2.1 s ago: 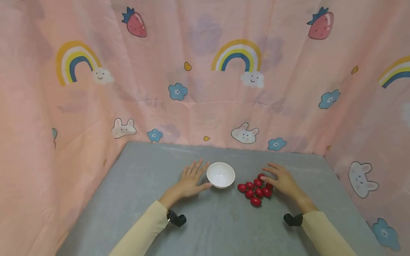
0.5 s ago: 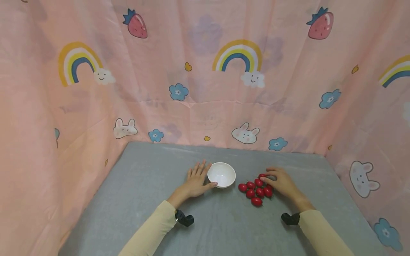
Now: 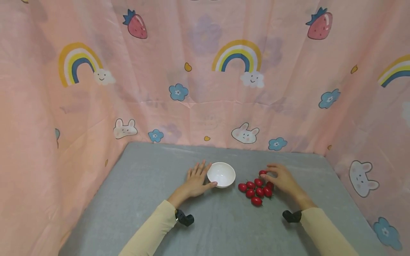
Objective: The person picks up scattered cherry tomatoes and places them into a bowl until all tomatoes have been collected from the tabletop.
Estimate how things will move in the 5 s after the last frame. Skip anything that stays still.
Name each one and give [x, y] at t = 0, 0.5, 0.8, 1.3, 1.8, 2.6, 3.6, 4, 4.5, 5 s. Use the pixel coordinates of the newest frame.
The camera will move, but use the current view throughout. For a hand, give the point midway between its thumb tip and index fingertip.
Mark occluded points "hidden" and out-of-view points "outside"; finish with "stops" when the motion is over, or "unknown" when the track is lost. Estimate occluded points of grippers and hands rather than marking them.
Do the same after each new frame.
red cherry tomato: [263, 174] [257, 172] [251, 171] [241, 167] [229, 168] [220, 173] stops
right hand: [268, 174] [263, 173] [256, 171] [245, 168] [234, 169] [225, 173] [224, 174] [226, 172] [239, 168] [258, 171]

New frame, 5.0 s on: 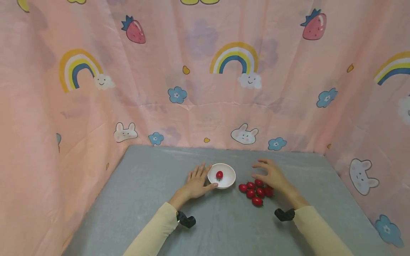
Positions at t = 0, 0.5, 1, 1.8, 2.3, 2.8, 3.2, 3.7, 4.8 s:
red cherry tomato: [270, 185] [270, 185] [270, 185] [271, 185] [272, 185] [273, 186] [274, 182] [270, 177] [247, 169]
right hand: [258, 171] [272, 178] [275, 181] [275, 184] [276, 183] [277, 185] [277, 181] [273, 177] [251, 169]

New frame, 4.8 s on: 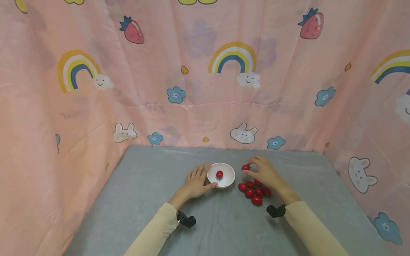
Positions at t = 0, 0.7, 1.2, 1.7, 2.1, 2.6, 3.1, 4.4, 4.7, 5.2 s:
red cherry tomato: [246, 168] [235, 168] [230, 170] [227, 172] [227, 173] [227, 174] [224, 178] stops
right hand: [250, 168] [239, 169] [235, 171] [231, 173] [231, 174] [230, 174] [232, 171] [256, 172] [260, 176] [263, 179]

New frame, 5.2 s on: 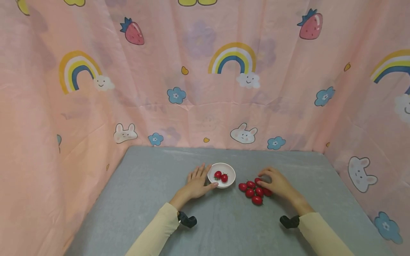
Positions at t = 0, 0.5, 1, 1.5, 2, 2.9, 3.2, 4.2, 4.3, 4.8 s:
red cherry tomato: [258, 181] [258, 181] [259, 180] [258, 179] [259, 174] [254, 172] [252, 171] [241, 168] [240, 168] [233, 167]
right hand: [263, 179] [262, 180] [263, 180] [263, 179] [263, 175] [259, 173] [257, 172] [246, 169] [244, 168] [238, 168]

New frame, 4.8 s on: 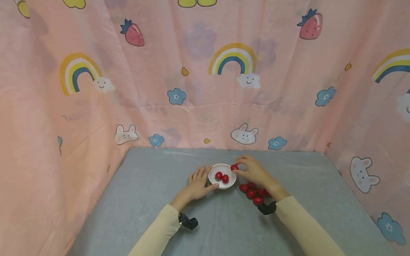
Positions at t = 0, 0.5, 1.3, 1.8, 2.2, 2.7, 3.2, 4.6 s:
red cherry tomato: [234, 168] [231, 169] [230, 172] [230, 172] [230, 173] [231, 175] stops
right hand: [239, 169] [235, 170] [234, 172] [234, 172] [234, 172] [234, 176] [234, 173] [246, 183]

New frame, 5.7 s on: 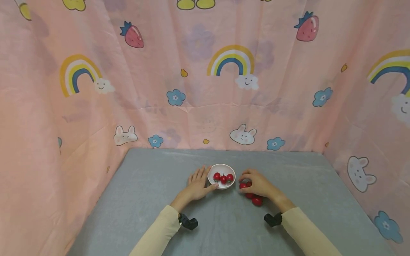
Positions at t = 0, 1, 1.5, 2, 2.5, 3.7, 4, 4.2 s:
red cherry tomato: [243, 186] [242, 181] [242, 174] [236, 169] [230, 167] [222, 172] stops
right hand: [245, 185] [245, 182] [244, 174] [239, 170] [232, 168] [227, 170] stops

